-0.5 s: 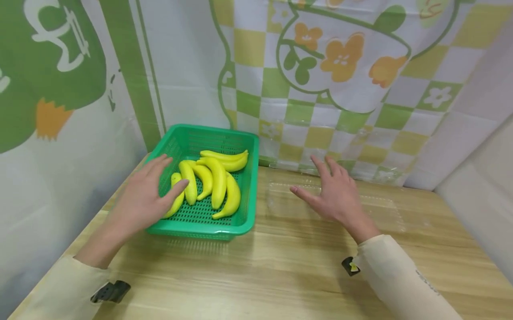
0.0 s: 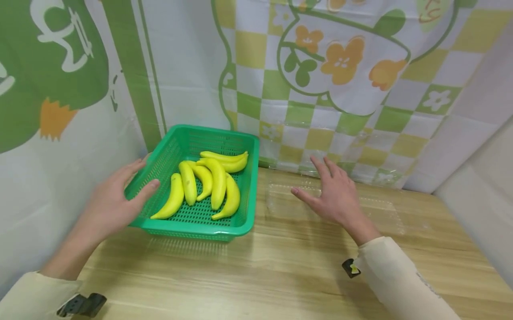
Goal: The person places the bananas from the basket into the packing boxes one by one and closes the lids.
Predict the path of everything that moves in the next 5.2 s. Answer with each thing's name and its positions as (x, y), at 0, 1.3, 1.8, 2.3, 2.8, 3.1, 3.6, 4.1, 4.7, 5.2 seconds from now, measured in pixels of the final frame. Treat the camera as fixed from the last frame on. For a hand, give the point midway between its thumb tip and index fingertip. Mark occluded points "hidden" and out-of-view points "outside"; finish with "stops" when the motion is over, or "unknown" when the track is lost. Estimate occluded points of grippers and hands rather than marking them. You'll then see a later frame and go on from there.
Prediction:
left hand: (147, 170) (135, 177) stops
right hand: (294, 171) (291, 169) (283, 162) (268, 148) (253, 140) (244, 138) (229, 136) (223, 135) (217, 132) (212, 128)

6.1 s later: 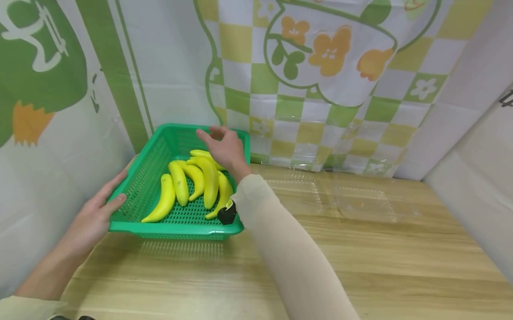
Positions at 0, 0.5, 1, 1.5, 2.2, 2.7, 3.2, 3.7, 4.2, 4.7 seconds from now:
right hand: (198, 130) (202, 133) (199, 135) (202, 147) (207, 161) (208, 165) stops

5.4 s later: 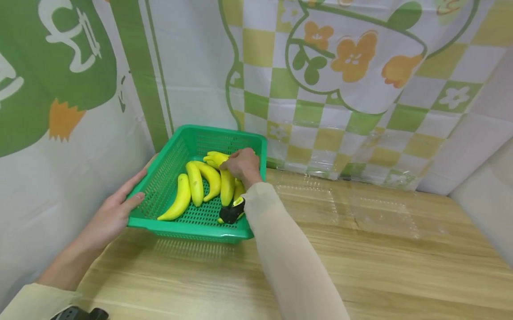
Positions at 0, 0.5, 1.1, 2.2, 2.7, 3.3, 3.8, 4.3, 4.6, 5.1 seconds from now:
yellow banana: (226, 175) (227, 173) (227, 173) (226, 167) (226, 163) (225, 160) (224, 156) (228, 152) (230, 150) (235, 148)
right hand: (219, 163) (219, 161) (219, 160) (217, 154) (217, 151) (216, 147) (214, 143) (217, 139) (219, 137) (224, 134)

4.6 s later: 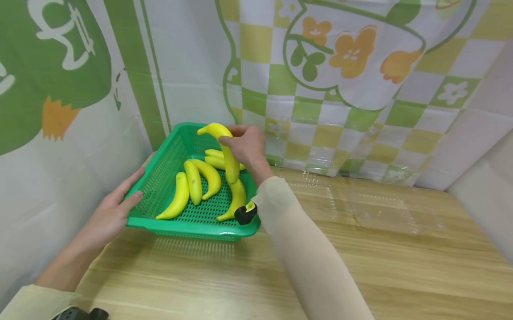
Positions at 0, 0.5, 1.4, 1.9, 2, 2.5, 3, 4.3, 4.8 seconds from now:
yellow banana: (228, 148) (233, 146) (253, 145) (271, 148) (273, 150) (288, 158) (299, 164) (308, 172) (307, 179)
right hand: (217, 134) (221, 132) (244, 131) (260, 134) (263, 136) (276, 142) (289, 148) (297, 159) (294, 168)

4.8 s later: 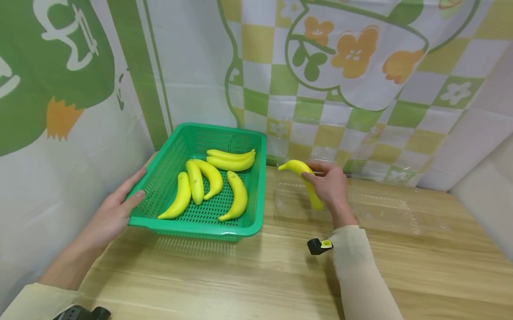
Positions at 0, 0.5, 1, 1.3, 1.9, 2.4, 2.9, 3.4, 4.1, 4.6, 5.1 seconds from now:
right hand: (295, 168) (294, 173) (292, 178) (293, 178) (296, 173) (298, 165) (298, 163) (292, 161) (282, 153) (272, 146) (260, 136)

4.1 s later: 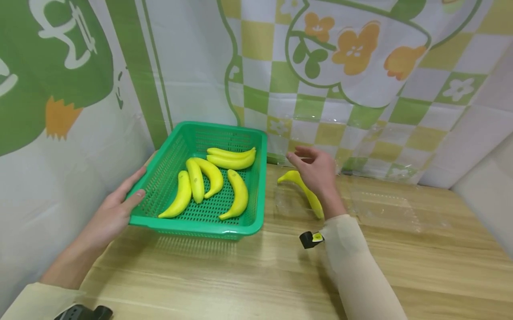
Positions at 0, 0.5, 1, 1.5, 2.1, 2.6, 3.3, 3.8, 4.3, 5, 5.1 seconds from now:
right hand: (283, 151) (272, 145) (261, 134) (252, 128) (238, 125) (228, 126) (221, 141) (227, 161) (227, 165) (229, 176) (228, 177)

